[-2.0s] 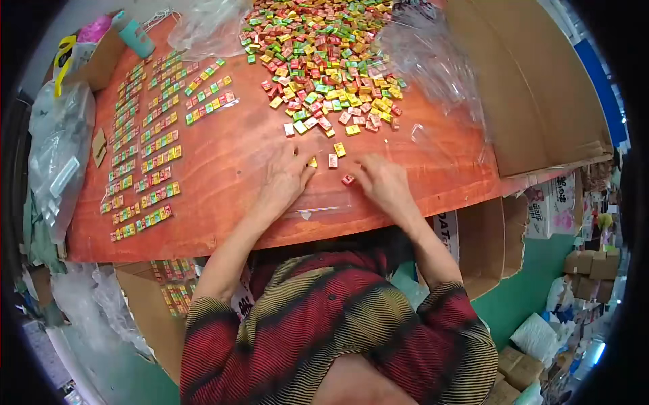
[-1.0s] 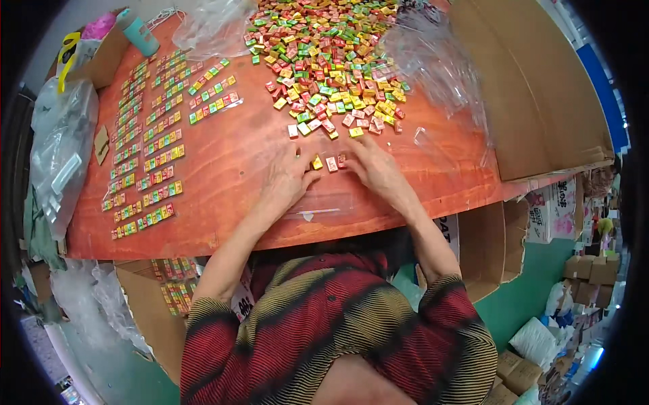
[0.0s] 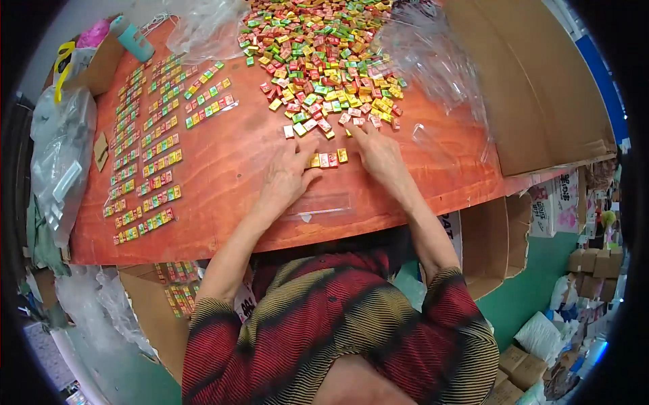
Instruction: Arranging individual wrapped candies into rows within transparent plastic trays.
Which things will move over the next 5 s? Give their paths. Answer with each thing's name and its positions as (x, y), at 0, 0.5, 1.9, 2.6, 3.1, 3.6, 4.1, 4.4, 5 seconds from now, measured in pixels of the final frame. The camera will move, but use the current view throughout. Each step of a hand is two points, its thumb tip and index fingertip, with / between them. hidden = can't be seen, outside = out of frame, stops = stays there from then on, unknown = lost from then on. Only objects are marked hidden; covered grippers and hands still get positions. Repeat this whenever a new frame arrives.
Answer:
clear plastic tray: (315, 206) (315, 206) (315, 206) (310, 207) (286, 202) (218, 182) stops
clear plastic tray: (434, 146) (434, 146) (434, 146) (434, 146) (434, 146) (356, 174) (350, 179) (322, 177) (331, 175)
clear plastic tray: hidden hidden hidden hidden hidden hidden (429, 98) (407, 134) (415, 138)
yellow wrapped candy: (315, 161) (315, 161) (311, 201) (299, 205) (267, 199) (236, 192) (207, 185) stops
pink wrapped candy: (323, 160) (324, 161) (320, 201) (308, 206) (275, 197) (244, 189) (214, 181) stops
red wrapped candy: (333, 160) (333, 160) (329, 201) (317, 206) (284, 196) (251, 186) (221, 177) stops
yellow wrapped candy: (343, 155) (343, 155) (337, 200) (326, 205) (299, 202) (232, 173) stops
yellow wrapped candy: (350, 131) (353, 147) hidden hidden (309, 201) (239, 169) stops
left hand: (318, 172)/(318, 147) (306, 173)/(308, 150) (314, 214)/(311, 194) (317, 238)/(302, 201) (303, 235)/(290, 194) (235, 192)/(220, 169) (332, 210)/(332, 185) (307, 203)/(307, 188) (315, 195)/(318, 177)
right hand: (356, 146)/(352, 130) (356, 146)/(363, 147) (341, 209)/(339, 190) (314, 250)/(329, 205) (351, 198)/(348, 177) (355, 192)/(356, 171) (422, 115)/(426, 112) (412, 151)/(412, 142) (422, 154)/(426, 141)

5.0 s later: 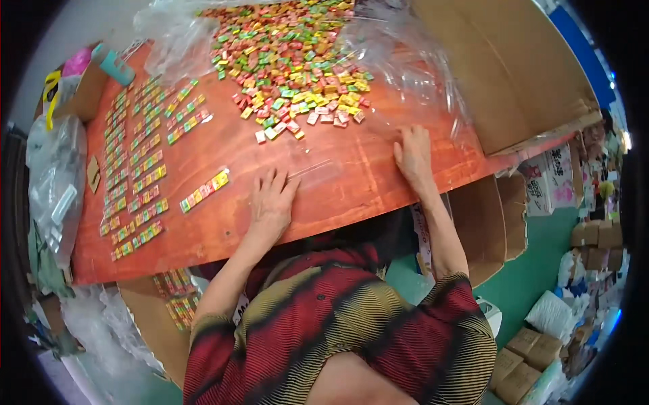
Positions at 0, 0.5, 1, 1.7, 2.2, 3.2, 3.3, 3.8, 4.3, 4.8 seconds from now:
clear plastic tray: (309, 175) (297, 193) (267, 216) stops
clear plastic tray: (390, 130) (371, 169) stops
red wrapped candy: hidden hidden hidden hidden hidden hidden hidden (329, 137) (318, 141) (307, 146)
left hand: (295, 197)/(296, 179) (280, 212)/(271, 184) (232, 184)/(223, 179) (275, 160)/(275, 149) (282, 163)/(277, 144) (300, 162)/(297, 142) (304, 161)/(300, 140) (304, 159)/(304, 142) (293, 159)/(294, 142) (289, 158)/(287, 143)
right hand: (399, 145)/(401, 131) (377, 182)/(373, 165) (282, 171)/(274, 157) (321, 138)/(315, 130) (292, 145)/(286, 137) (308, 152)/(305, 124) (317, 149)/(312, 126) (335, 132)/(339, 132) (314, 152)/(311, 138) (319, 169)/(323, 167)

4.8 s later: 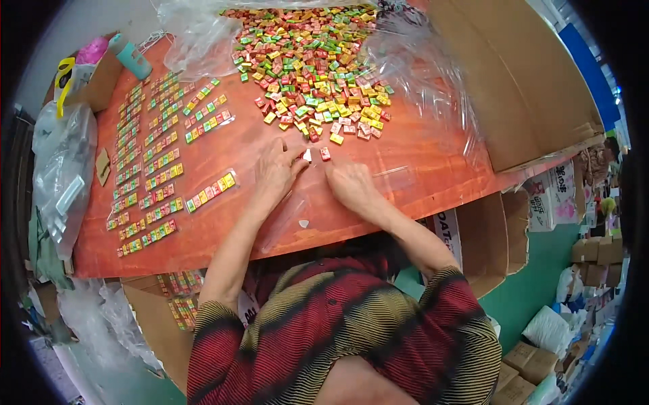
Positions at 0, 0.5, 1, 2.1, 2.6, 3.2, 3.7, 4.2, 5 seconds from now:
clear plastic tray: (283, 223) (283, 223) (283, 223) (283, 223) (296, 208) stops
green wrapped candy: hidden hidden (317, 130) (318, 157) (321, 158) stops
left hand: (307, 164)/(306, 149) (308, 165)/(307, 150) (308, 168)/(307, 152) (298, 170)/(302, 147) (282, 176)/(279, 153) (305, 170)/(304, 151) (306, 168)/(306, 151) (307, 170)/(307, 151) (314, 171)/(319, 148)
right hand: (336, 177)/(339, 175) (339, 153)/(340, 150) (325, 134)/(322, 129) (326, 167)/(319, 151) (310, 223)/(305, 212) (366, 155)/(363, 140) (364, 142)/(370, 139) (351, 160)/(358, 151) (340, 169)/(337, 149)

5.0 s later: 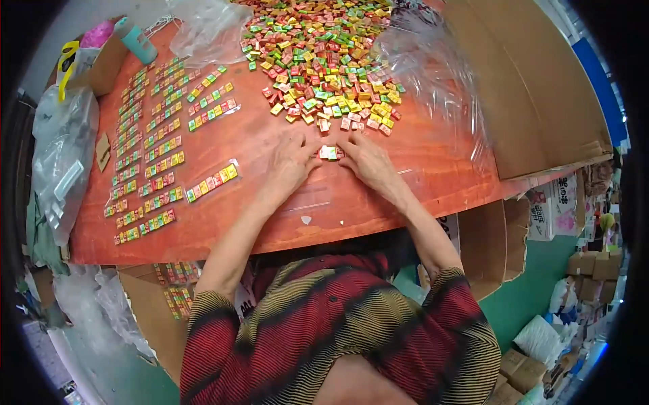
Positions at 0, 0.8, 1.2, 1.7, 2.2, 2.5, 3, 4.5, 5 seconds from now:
clear plastic tray: (303, 198) (303, 198) (293, 200) (295, 200) (295, 199) (295, 202) (278, 199) (290, 197) (290, 197)
pink wrapped candy: (323, 153) (288, 200) (283, 200) (284, 199) (286, 200) (287, 201) hidden hidden (282, 196)
red wrapped candy: (340, 153) (305, 197) (302, 199) (302, 199) (305, 199) (305, 200) hidden hidden (301, 195)
green wrapped candy: (332, 153) (297, 199) (293, 199) (293, 199) (296, 199) (296, 201) hidden hidden (292, 195)
left hand: (318, 166)/(325, 143) (287, 222)/(280, 196) (289, 227)/(274, 198) (289, 229)/(271, 194) (265, 199)/(263, 183) (267, 202)/(261, 191) (252, 197)/(251, 188) (276, 225)/(261, 191) (268, 217)/(251, 188)
right hand: (345, 165)/(343, 145) (325, 205)/(319, 189) (319, 207)/(315, 192) (326, 206)/(320, 193) (327, 206)/(323, 191) (329, 205)/(325, 193) (308, 206)/(310, 201) (288, 232)/(299, 187) (311, 232)/(322, 187)

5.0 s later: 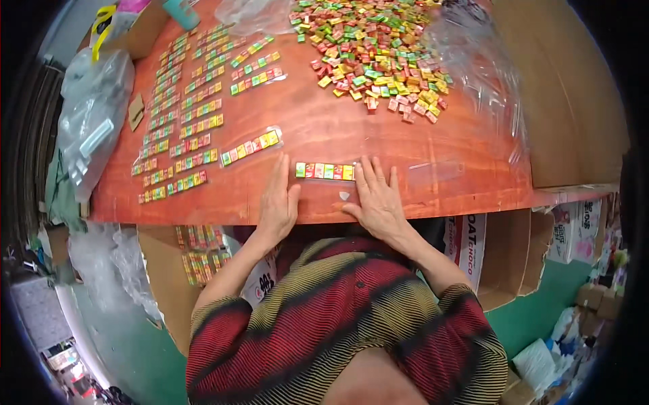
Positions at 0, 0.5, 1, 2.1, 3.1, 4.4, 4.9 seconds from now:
clear plastic tray: (250, 147) (250, 147) (250, 147) (251, 114) (260, 94) stops
clear plastic tray: (328, 172) (328, 172) (327, 170) (260, 128) (250, 117) stops
clear plastic tray: (436, 170) (436, 170) (436, 170) (436, 170) (436, 170) (364, 168) (343, 168)
clear plastic tray: hidden hidden hidden hidden hidden (450, 134) (439, 150)
green wrapped candy: (300, 169) (301, 169) (291, 167) hidden (300, 143) hidden hidden
left hand: (303, 190)/(289, 159) (303, 181)/(299, 161) (293, 176)/(289, 162) (248, 138)/(239, 129) (299, 146)/(295, 136) (337, 172)/(346, 158) (323, 180)/(332, 166)
right hand: (344, 210)/(361, 166) (352, 201)/(362, 166) (356, 195)/(361, 166) (277, 137)/(270, 126) (364, 177)/(364, 152) (441, 153)/(441, 142) (443, 164)/(442, 142)

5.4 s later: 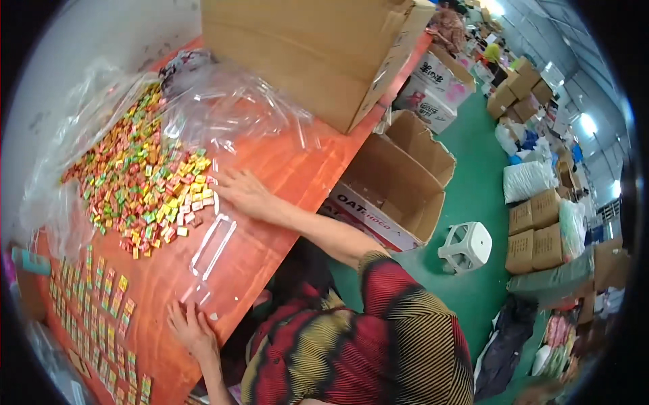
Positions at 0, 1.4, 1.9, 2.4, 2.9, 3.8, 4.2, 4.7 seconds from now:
clear plastic tray: (195, 298) (193, 311) stops
clear plastic tray: (213, 247) (217, 273) stops
clear plastic tray: (220, 187) (252, 183) stops
red wrapped candy: hidden hidden hidden (197, 259) (199, 257) (181, 264) (181, 267) hidden
left hand: (199, 316)/(191, 304) (192, 307)/(178, 300) (142, 289)/(121, 279) (212, 299)/(185, 285) (206, 262)/(192, 254) (184, 268)/(177, 261) (187, 273)/(177, 264) (196, 265)/(182, 252)
right hand: (230, 201)/(214, 190) (248, 268)/(233, 261) (192, 223)/(178, 210) (225, 255)/(207, 246) (208, 239)/(195, 235) (209, 236)/(199, 234) (199, 256)/(190, 251) (179, 239)/(174, 232)

